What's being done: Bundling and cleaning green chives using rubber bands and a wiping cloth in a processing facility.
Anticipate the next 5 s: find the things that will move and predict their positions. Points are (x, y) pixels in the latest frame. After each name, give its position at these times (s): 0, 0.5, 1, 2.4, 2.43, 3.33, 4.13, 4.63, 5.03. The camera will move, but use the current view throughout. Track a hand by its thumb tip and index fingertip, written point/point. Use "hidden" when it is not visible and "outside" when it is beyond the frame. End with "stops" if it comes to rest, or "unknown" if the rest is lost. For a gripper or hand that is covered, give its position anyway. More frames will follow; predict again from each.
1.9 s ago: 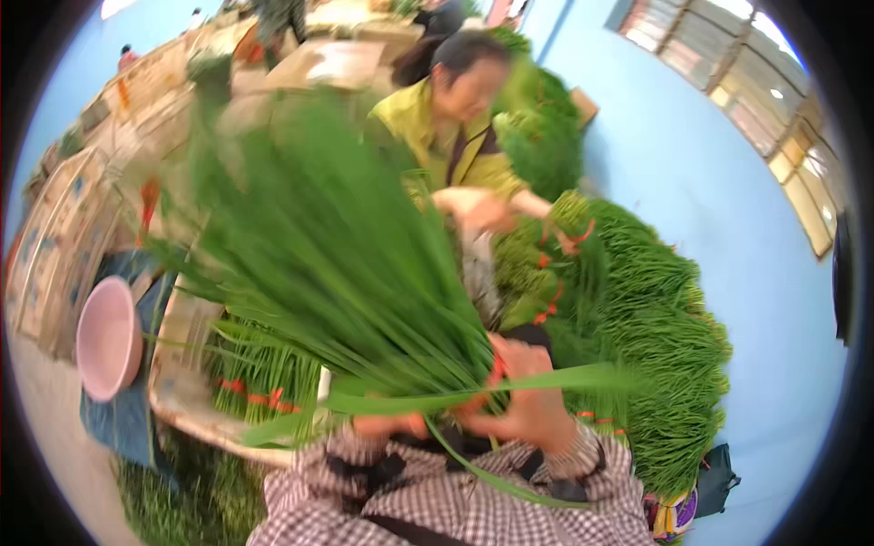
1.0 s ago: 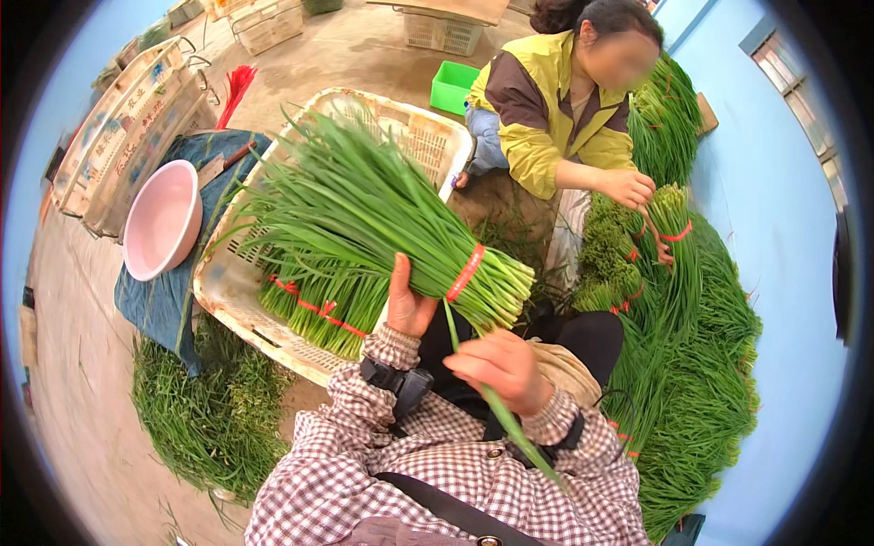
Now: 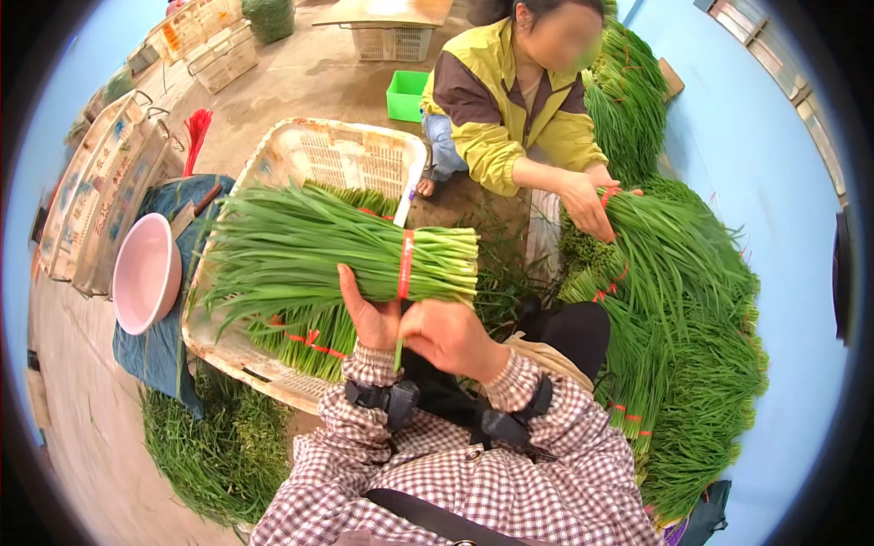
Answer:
chive bundle with red band: (348, 255) (339, 243) (399, 304) (418, 339) (418, 338) (425, 337) (421, 371) (421, 315) (409, 312)
beige wiping cloth: (549, 362) (549, 362) (549, 362) (549, 362) (549, 362) (549, 362) (549, 362) (549, 362) (515, 360)
left hand: (337, 263)/(363, 237) (313, 271)/(344, 225) (439, 397)/(455, 363) (433, 366)/(436, 299) (432, 365)/(435, 298) (438, 364)/(440, 301) (440, 394)/(458, 344) (428, 342)/(417, 274) (426, 337)/(414, 272)
right hand: (406, 338)/(407, 329) (479, 331)/(515, 250) (488, 310)/(494, 261) (591, 312)/(592, 311) (610, 309)/(611, 308) (522, 336)/(529, 326) (510, 344)/(500, 342) (553, 340)/(554, 329) (515, 331)/(526, 339)

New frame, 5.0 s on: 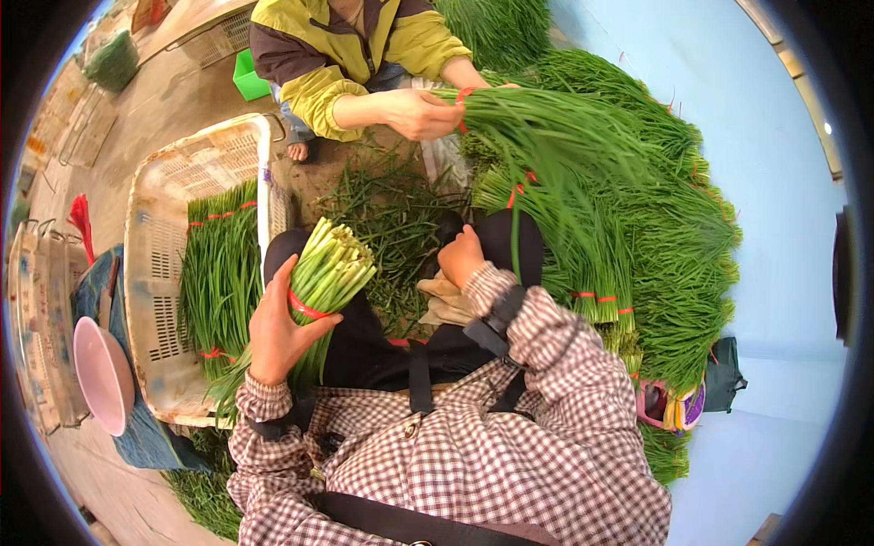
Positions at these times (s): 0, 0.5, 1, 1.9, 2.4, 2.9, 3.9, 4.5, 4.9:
chive bundle with red band: (307, 298) (312, 289) (342, 308) (350, 302) (340, 305) (349, 300) (346, 304) (347, 307) (331, 309)
beige wiping cloth: (448, 300) (439, 254) (401, 263) (420, 229) (421, 239) (425, 253) (498, 291) stops
left hand: (335, 316)/(297, 255) (333, 298)/(296, 241) (361, 304)/(341, 259) (366, 310)/(341, 262) (356, 284)/(331, 249) (363, 266)/(351, 249) (353, 265)/(343, 251) (360, 266)/(351, 248) (316, 268)/(313, 256)
right hand: (451, 261)/(466, 265) (459, 204)/(451, 205) (355, 285)/(357, 251) (406, 222)/(393, 220) (420, 217)/(389, 215) (405, 256)/(409, 221) (482, 249)/(475, 236) (384, 287)/(386, 278) (527, 170)/(514, 157)

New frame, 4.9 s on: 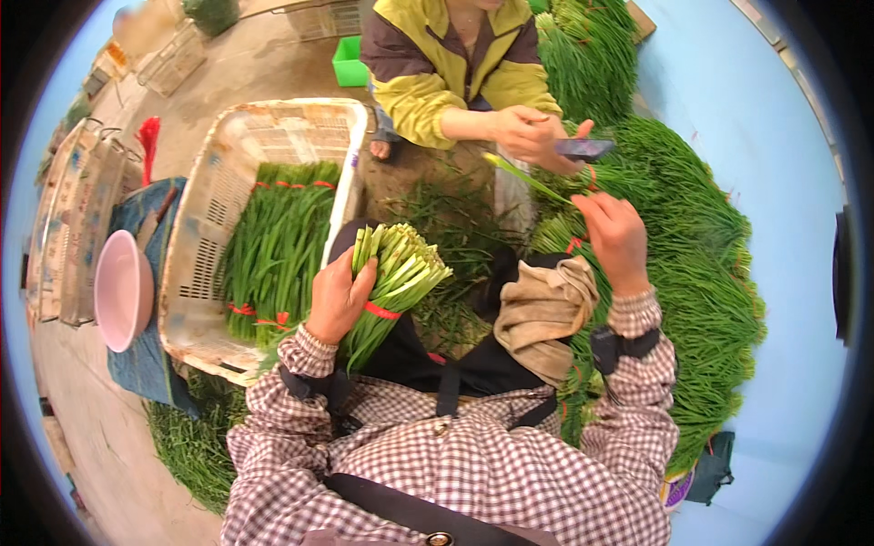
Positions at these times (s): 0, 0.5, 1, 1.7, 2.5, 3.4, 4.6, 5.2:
chive bundle with red band: (376, 300) (366, 296) (371, 290) (379, 293) (382, 293) (343, 277) (362, 282) (365, 285)
beige wiping cloth: (544, 311) (544, 311) (544, 311) (513, 329) (451, 270) (542, 295) stops
left hand: (373, 258)/(371, 247) (369, 274)/(359, 243) (377, 266)/(364, 241) (395, 266)/(383, 238) (385, 268)/(375, 246) (332, 230)/(340, 226) (394, 256)/(381, 222) (393, 258)/(375, 223)
right hand: (583, 216)/(574, 202) (423, 263)/(424, 239) (550, 269)/(568, 248) (417, 264)/(426, 244) (430, 227)/(420, 214) (444, 258)/(447, 256) (420, 265)/(425, 255) (560, 233)/(563, 229)

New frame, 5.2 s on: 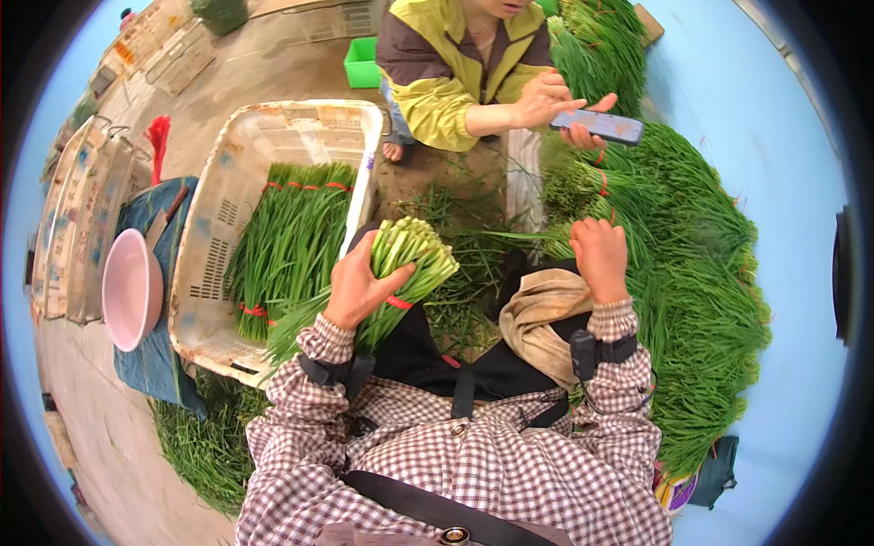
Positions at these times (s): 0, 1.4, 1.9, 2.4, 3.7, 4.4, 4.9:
chive bundle with red band: (380, 289) (372, 283) (365, 273) (368, 275) (362, 277) (370, 273) (378, 300)
beige wiping cloth: (544, 314) (544, 314) (545, 316) (524, 275) (520, 320) (509, 309) (526, 312)
left hand: (407, 263)/(389, 228) (396, 278)/(355, 210) (385, 244)/(367, 198) (396, 244)/(379, 201) (405, 249)/(397, 214) (395, 237)/(383, 207) (392, 261)/(376, 227)
right hand: (570, 236)/(573, 232) (420, 261)/(427, 238) (589, 278)/(606, 291) (504, 267)/(526, 243) (436, 242)/(437, 240) (430, 256)/(435, 253) (472, 253)/(477, 244)

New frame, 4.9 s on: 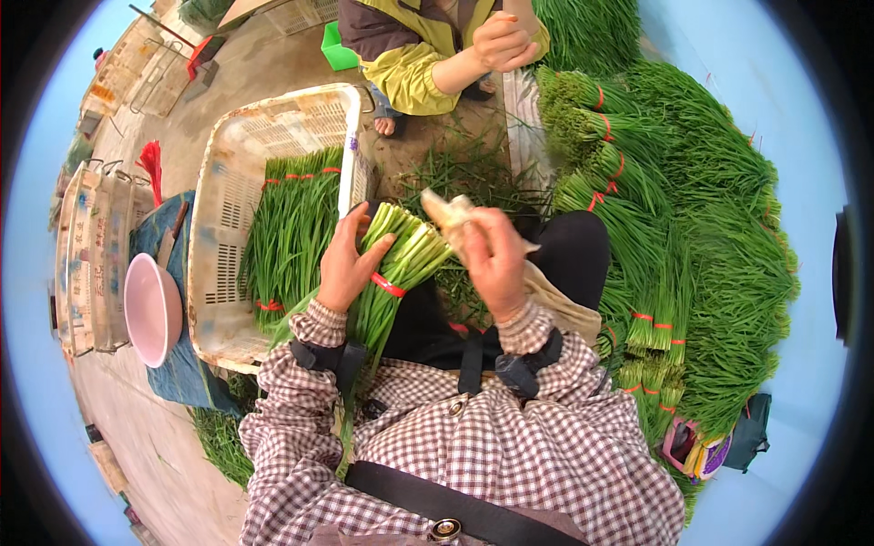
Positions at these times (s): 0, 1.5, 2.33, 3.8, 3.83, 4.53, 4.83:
chive bundle with red band: (380, 280) (381, 279) (377, 282) (378, 279) (377, 281) (368, 285) (343, 258)
beige wiping cloth: (526, 280) (477, 262) (495, 291) (473, 267) (479, 272) (478, 286) (490, 253)
left hand: (387, 240)/(368, 207) (398, 249)/(380, 209) (411, 261)/(384, 204) (398, 243)/(388, 213) (399, 243)/(389, 213) (414, 313)/(371, 246) (361, 259)/(340, 194)
right hand: (462, 222)/(466, 212) (443, 202)/(443, 201) (436, 242)/(430, 235) (432, 197)/(431, 198) (442, 185)/(442, 187) (444, 257)/(433, 239) (481, 189)/(472, 181)

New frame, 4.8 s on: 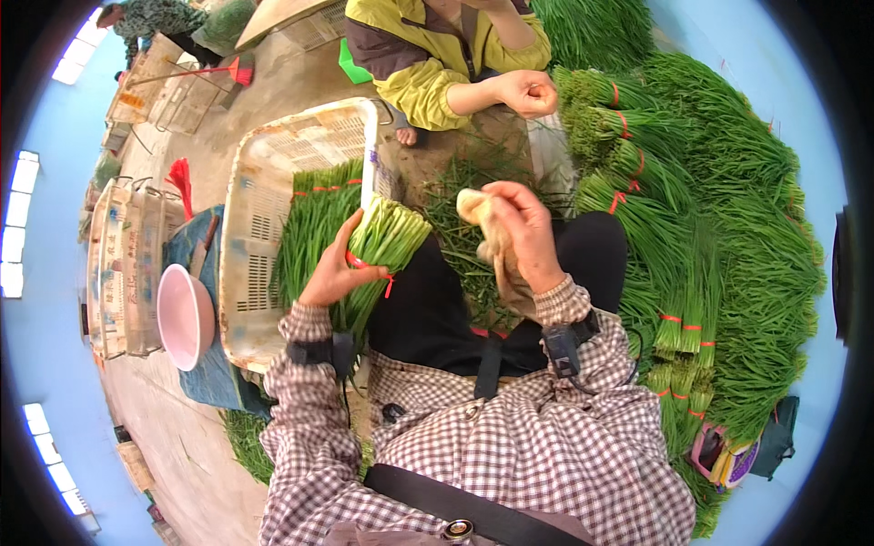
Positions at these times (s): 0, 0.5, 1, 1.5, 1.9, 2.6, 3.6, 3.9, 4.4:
chive bundle with red band: (366, 266) (388, 292) (393, 290) (386, 296) (386, 302) (394, 299) (392, 338) (394, 347) (392, 348)
beige wiping cloth: (503, 259) (531, 292) (543, 276) (544, 276) (581, 308) (567, 293) stops
left hand: (383, 268)/(362, 205) (408, 278)/(406, 232) (407, 267)/(405, 229) (387, 267)/(388, 233) (385, 287)/(383, 239) (424, 306)/(411, 238) (430, 348)/(410, 303) (442, 389)/(389, 319) (431, 372)/(395, 292)
right hand: (495, 195)/(486, 188) (425, 240)/(423, 233) (454, 208)/(452, 205) (480, 200)/(479, 195) (490, 205)/(485, 197) (457, 304)/(456, 284) (512, 276)/(504, 247) (457, 288)/(433, 279) (449, 306)/(448, 291)

